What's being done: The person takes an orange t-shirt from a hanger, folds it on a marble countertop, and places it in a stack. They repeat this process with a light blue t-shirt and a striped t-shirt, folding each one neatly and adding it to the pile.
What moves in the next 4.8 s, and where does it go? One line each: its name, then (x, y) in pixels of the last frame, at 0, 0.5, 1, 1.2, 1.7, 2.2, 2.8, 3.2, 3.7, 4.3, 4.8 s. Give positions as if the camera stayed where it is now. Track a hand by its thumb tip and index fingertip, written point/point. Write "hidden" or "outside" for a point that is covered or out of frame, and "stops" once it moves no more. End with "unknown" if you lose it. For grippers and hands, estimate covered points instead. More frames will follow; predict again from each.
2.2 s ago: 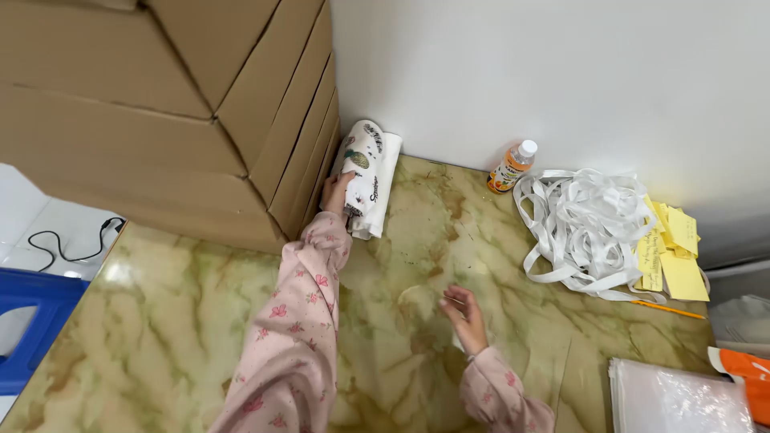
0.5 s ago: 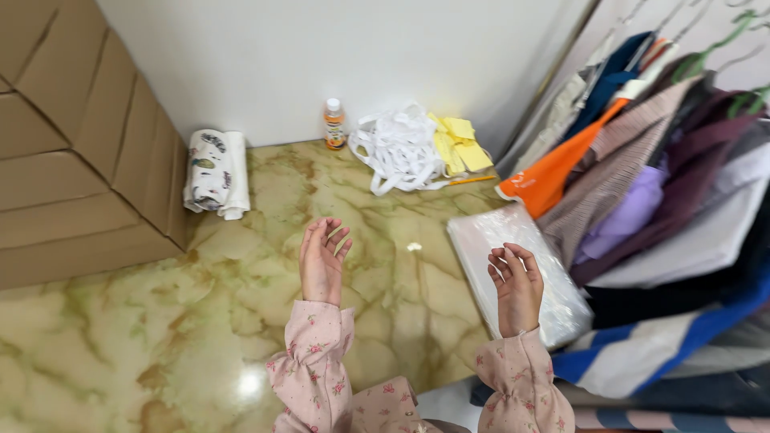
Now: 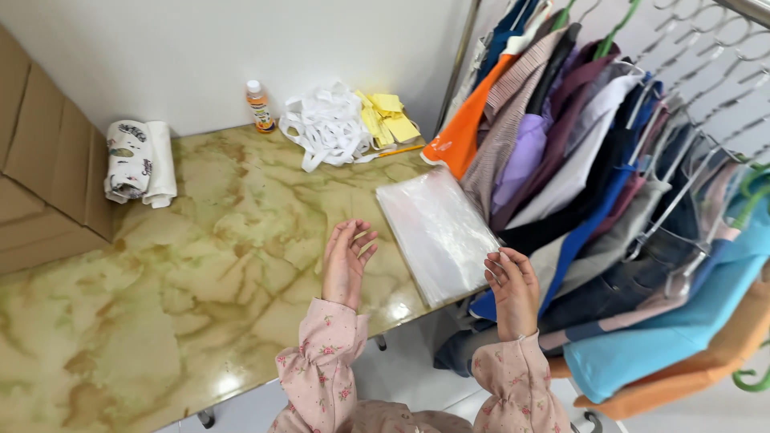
light orange printed t-shirt: (692, 367) (692, 367) (692, 367) (692, 367) (698, 368) (688, 373) (606, 378) (565, 390) (550, 366) (566, 391) (564, 412)
left hand: (353, 224)/(356, 222) (474, 254)/(478, 253) (637, 302)/(641, 304) (697, 332)/(698, 325) outside (754, 374)/(734, 338) (632, 360)/(621, 355) (594, 330)/(582, 330) (575, 329)/(560, 318) (587, 338)/(589, 319) (607, 337)/(599, 316)
right hand: (504, 257)/(501, 251) (600, 313)/(596, 306) (714, 360)/(722, 351) (743, 357)/outside (721, 374)/(727, 381) (675, 388)/(696, 413) (611, 384)/(615, 395) (634, 373)/(625, 378) (582, 364)/(586, 351) (595, 362)/(592, 353) (583, 376)/(577, 360)

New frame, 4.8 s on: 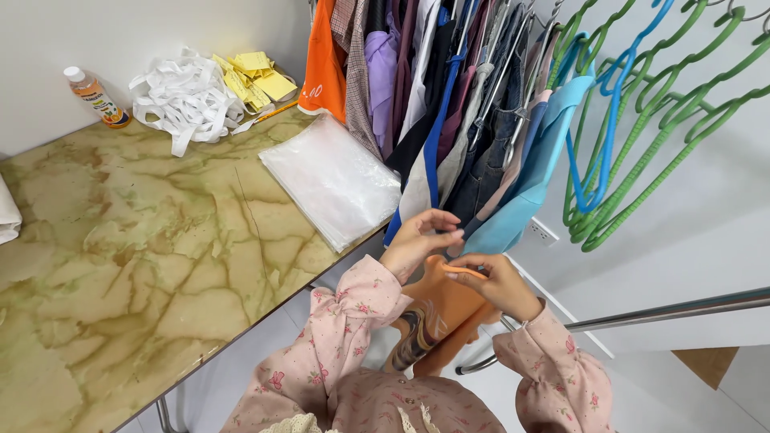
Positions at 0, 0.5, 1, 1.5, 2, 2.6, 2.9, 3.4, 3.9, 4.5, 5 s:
light orange printed t-shirt: (442, 313) (456, 298) (453, 301) (451, 301) (441, 275) (441, 282) (433, 280) (438, 288) (437, 307) (440, 275) (391, 268)
left hand: (462, 234)/(458, 217) (464, 267)/(443, 253) (475, 261)/(443, 258) (450, 277)/(432, 265) (346, 240)/(342, 236) (329, 239)/(344, 230) (390, 217)/(392, 225) (461, 242)/(451, 231) (446, 232)/(462, 242) (413, 233)/(411, 228) (344, 239)/(340, 230)
right hand: (446, 275)/(439, 263) (473, 271)/(469, 268) (472, 243)/(474, 261) (492, 237)/(491, 253) (541, 240)/(542, 246) (542, 261)/(536, 273) (515, 229)/(509, 236) (439, 257)/(436, 263) (438, 267)/(433, 241) (486, 265)/(490, 244) (445, 225)/(444, 211)

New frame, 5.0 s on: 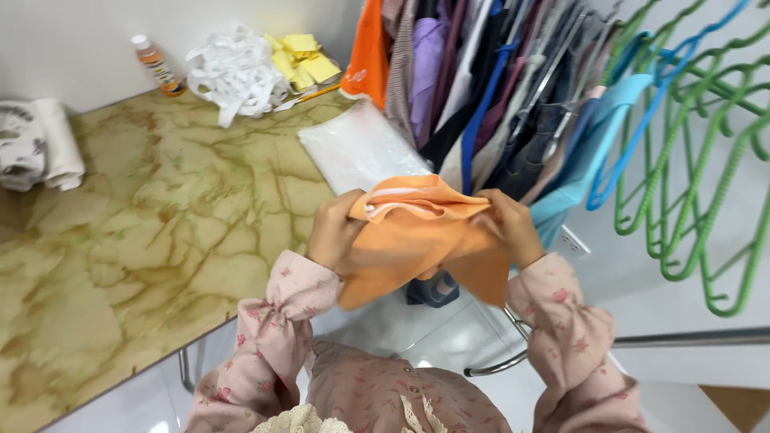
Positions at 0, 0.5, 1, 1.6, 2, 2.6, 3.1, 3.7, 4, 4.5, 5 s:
light orange printed t-shirt: (421, 238) (344, 257) (269, 240) (228, 210) (247, 217) (241, 225) (252, 233) (260, 247) (247, 242) (247, 234) (255, 243)
left hand: (374, 214)/(371, 205) (303, 249)/(303, 244) (202, 241)/(214, 229) (134, 155)/(133, 146) (182, 184)/(175, 172) (191, 194)/(171, 184) (204, 207)/(172, 191) (212, 230)/(210, 221) (202, 220)/(199, 223) (203, 217)/(197, 219) (209, 224)/(201, 208)
right hand: (475, 212)/(475, 198) (425, 222)/(418, 218) (309, 185)/(308, 174) (222, 121)/(218, 116) (244, 147)/(246, 141) (243, 178)/(258, 184) (259, 185)/(270, 184) (257, 198)/(243, 185) (251, 196)/(248, 190) (245, 190)/(245, 182) (255, 197)/(243, 181)

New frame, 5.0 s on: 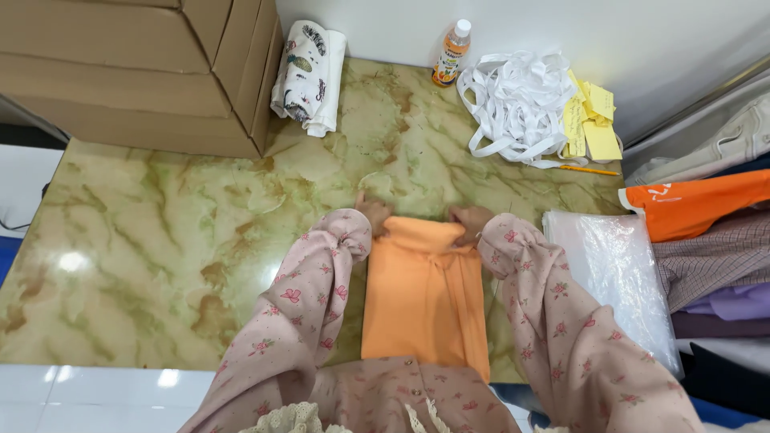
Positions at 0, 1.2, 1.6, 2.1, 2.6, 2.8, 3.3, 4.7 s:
light orange printed t-shirt: (423, 291) (429, 278) (431, 275) (429, 275) (434, 275) (435, 273) (438, 276) (437, 280)
left hand: (389, 236)/(390, 212) (415, 196)/(414, 194) (422, 223)/(420, 191) (414, 204)/(417, 194) (414, 228)/(421, 196) (421, 202)/(423, 197) (408, 232)/(399, 185) (411, 242)/(417, 213)
right hand: (456, 248)/(452, 221) (450, 233)/(452, 198) (445, 233)/(446, 193) (446, 238)/(445, 198) (454, 236)/(452, 201) (455, 238)/(452, 203) (466, 248)/(461, 210) (455, 263)/(457, 227)

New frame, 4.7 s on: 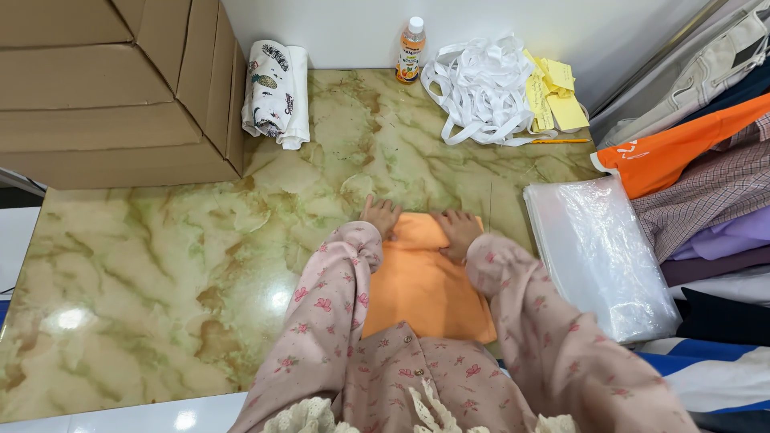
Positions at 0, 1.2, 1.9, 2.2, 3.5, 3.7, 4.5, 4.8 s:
light orange printed t-shirt: (426, 274) (416, 276) (417, 262) (412, 259) (375, 172) (354, 149) (310, 97) (325, 94)
left hand: (394, 241)/(395, 212) (394, 269)/(390, 229) (378, 248)/(345, 216) (364, 253)/(342, 215) (402, 209)/(387, 210) (371, 180)/(348, 189) (317, 132)/(295, 142) (344, 225)/(338, 208)
right hand: (440, 254)/(436, 218) (434, 268)/(427, 238) (443, 269)/(435, 235) (443, 273)/(439, 235) (380, 222)/(395, 182) (373, 210)/(381, 179) (373, 211)/(366, 194) (392, 199)/(391, 187)

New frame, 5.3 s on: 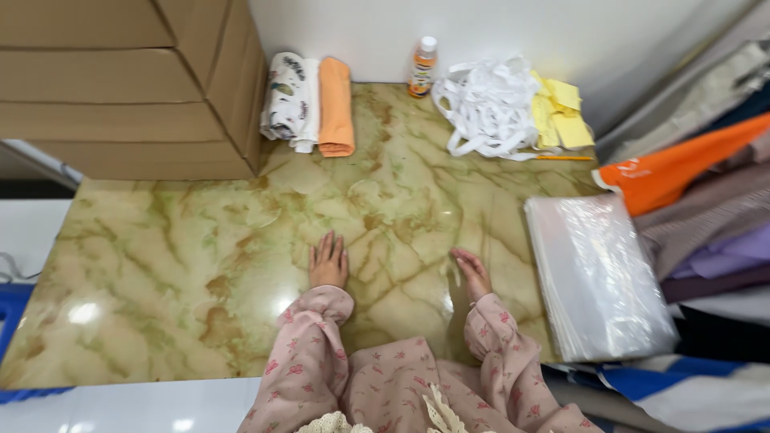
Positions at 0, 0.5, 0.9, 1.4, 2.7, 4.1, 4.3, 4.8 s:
left hand: (346, 250)/(343, 233) (498, 274)/(488, 252) outside outside outside outside outside outside
right hand: (458, 258)/(459, 248) (737, 427)/(751, 417) outside outside outside outside outside outside

